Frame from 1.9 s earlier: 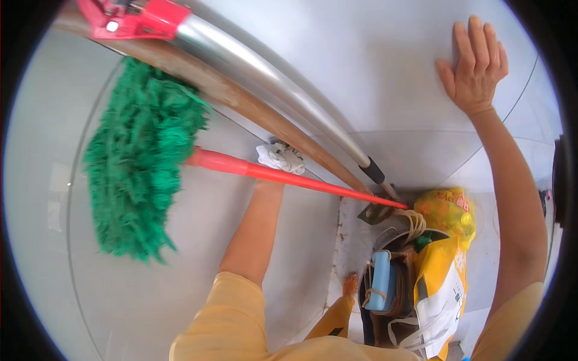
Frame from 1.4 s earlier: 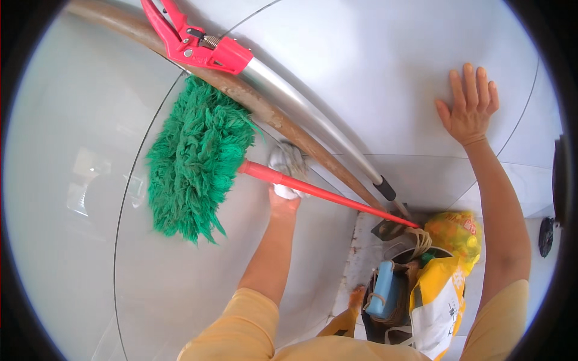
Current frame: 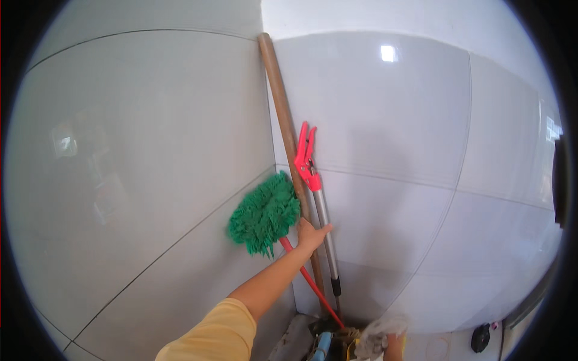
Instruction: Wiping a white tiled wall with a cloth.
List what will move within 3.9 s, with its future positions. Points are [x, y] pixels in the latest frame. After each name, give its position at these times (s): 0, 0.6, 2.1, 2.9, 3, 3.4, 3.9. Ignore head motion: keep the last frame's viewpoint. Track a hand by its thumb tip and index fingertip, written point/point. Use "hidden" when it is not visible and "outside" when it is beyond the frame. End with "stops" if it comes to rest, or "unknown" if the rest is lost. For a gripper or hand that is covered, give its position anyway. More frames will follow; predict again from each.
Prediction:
white cloth with dark stripes: [379, 334] [436, 333] [327, 51] [314, 48] [316, 41] [325, 88] [338, 156]
long wooden pole: [293, 158] [295, 156] [297, 119] [297, 119] [300, 117] [304, 126] [298, 132]
left hand: [331, 226]/[308, 218] [329, 213]/[303, 212] [328, 227]/[310, 212] [325, 222]/[315, 217] [327, 221]/[319, 217] [330, 225]/[319, 214] [329, 228]/[307, 209]
right hand: [390, 332]/[393, 320] [455, 326]/[443, 326] [290, 54]/[284, 39] [280, 51]/[274, 41] [280, 47]/[276, 38] [290, 95]/[287, 83] [320, 176]/[314, 166]

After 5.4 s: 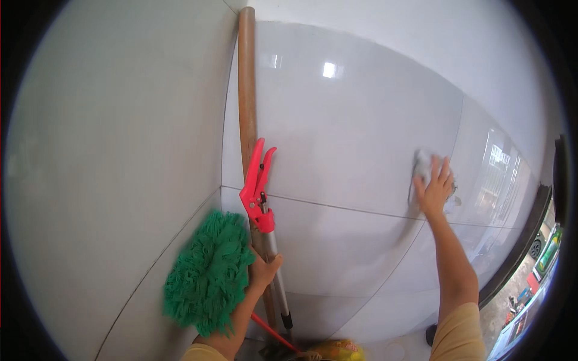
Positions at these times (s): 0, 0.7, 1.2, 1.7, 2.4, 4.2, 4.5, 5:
white cloth with dark stripes: [428, 176] [411, 70] [317, 53] [448, 125] [398, 277] outside [214, 239] outside
metal pole pruner with red handle: [272, 250] [274, 246] [273, 248] [268, 243] [248, 251] [233, 139] stops
long wooden pole: [248, 149] [244, 147] [246, 143] [252, 131] [256, 85] stops
left hand: [279, 257]/[259, 246] [280, 256]/[250, 242] [281, 256]/[249, 241] [280, 253]/[250, 242] [286, 277]/[268, 272] outside outside unknown
right hand: [413, 178]/[429, 158] [393, 54]/[412, 44] [288, 52]/[293, 31] [442, 111]/[459, 107] [428, 248]/[416, 245] outside [255, 193]/[240, 169] outside

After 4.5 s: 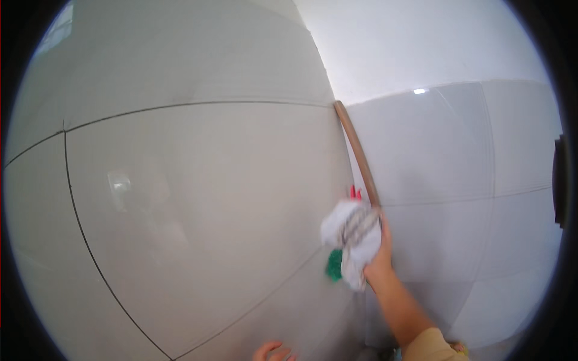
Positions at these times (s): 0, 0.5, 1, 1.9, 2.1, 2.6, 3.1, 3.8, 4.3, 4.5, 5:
white cloth with dark stripes: [352, 236] [320, 102] [302, 50] [315, 58] [331, 85] [395, 27] [370, 108] [413, 116] [438, 116] [404, 161] [471, 250]
left hand: [292, 357]/[289, 349] [258, 345]/[254, 340] [257, 335]/[259, 334] [261, 336]/[259, 336] [261, 334]/[259, 333] [268, 328]/[262, 328] [272, 332]/[267, 330] [275, 332]/[269, 332] [277, 325]/[270, 330] [274, 329]/[266, 329] [276, 324]/[269, 322]
right hand: [366, 216]/[360, 209] [321, 96]/[324, 89] [302, 46]/[302, 42] [311, 47]/[313, 46] [331, 72]/[333, 68] [389, 28]/[393, 25] [368, 95]/[369, 89] [397, 118]/[395, 102] [426, 117]/[425, 103] [408, 165]/[398, 154] [482, 237]/[476, 239]

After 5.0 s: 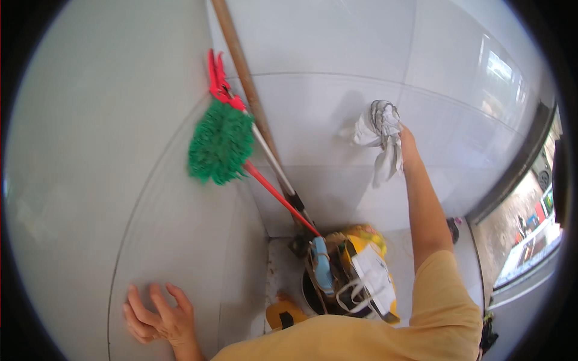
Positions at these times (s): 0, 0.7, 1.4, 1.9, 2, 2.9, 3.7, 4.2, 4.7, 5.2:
white cloth with dark stripes: [379, 134] [442, 267] [431, 281] [480, 264] [486, 261] [510, 116] [519, 81] [496, 42] outside outside
left hand: [162, 286]/[153, 288] [156, 286]/[150, 291] [429, 288]/[423, 279] [475, 249]/[479, 248] [479, 246]/[483, 247] [449, 165]/[446, 162] [439, 126]/[429, 117] [446, 128]/[434, 118] [443, 148]/[433, 132] [421, 186]/[409, 183]
right hand: [394, 122]/[384, 122] [447, 267]/[452, 256] [439, 299]/[439, 276] [482, 280]/[488, 263] [488, 277]/[493, 253] [514, 115]/[518, 111] [516, 72]/[521, 70] [490, 42]/[493, 33] outside outside

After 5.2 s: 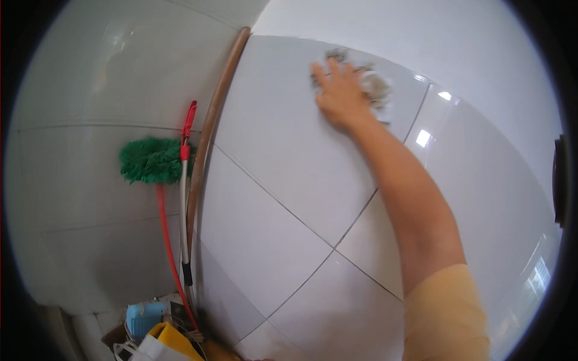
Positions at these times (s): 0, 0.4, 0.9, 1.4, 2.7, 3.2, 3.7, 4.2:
white cloth with dark stripes: [363, 85] [407, 92] [537, 235] [500, 164] hidden [477, 245] [493, 319] [475, 329]
left hand: outside outside outside outside outside outside [325, 360]/[335, 337] [358, 343]/[364, 307]
right hand: [328, 90]/[323, 63] [387, 114]/[380, 84] [535, 227]/[548, 217] [485, 153]/[502, 135] unknown

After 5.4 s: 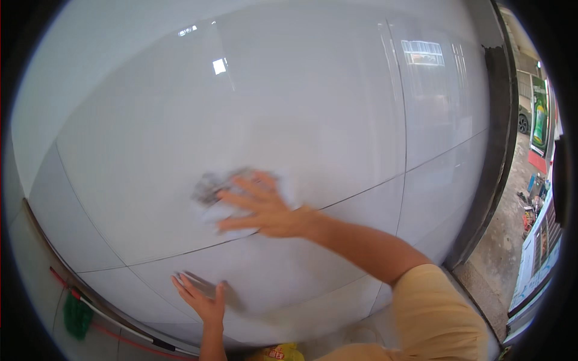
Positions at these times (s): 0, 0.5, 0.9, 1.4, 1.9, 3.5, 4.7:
white cloth with dark stripes: [233, 194] [434, 134] [283, 147] [371, 42] [214, 36] [408, 49] [407, 78]
left hand: [223, 286]/[182, 275] [260, 237]/[225, 225] [257, 240]/[225, 229] [267, 240]/[233, 228] [266, 241]/[233, 229] [325, 219]/[308, 204] [323, 223]/[308, 208]
right hand: [250, 220]/[225, 226] [422, 130]/[442, 117] [290, 181]/[266, 171] [337, 53]/[356, 20] [209, 72]/[192, 36] [401, 65]/[409, 40] [406, 100]/[407, 75]

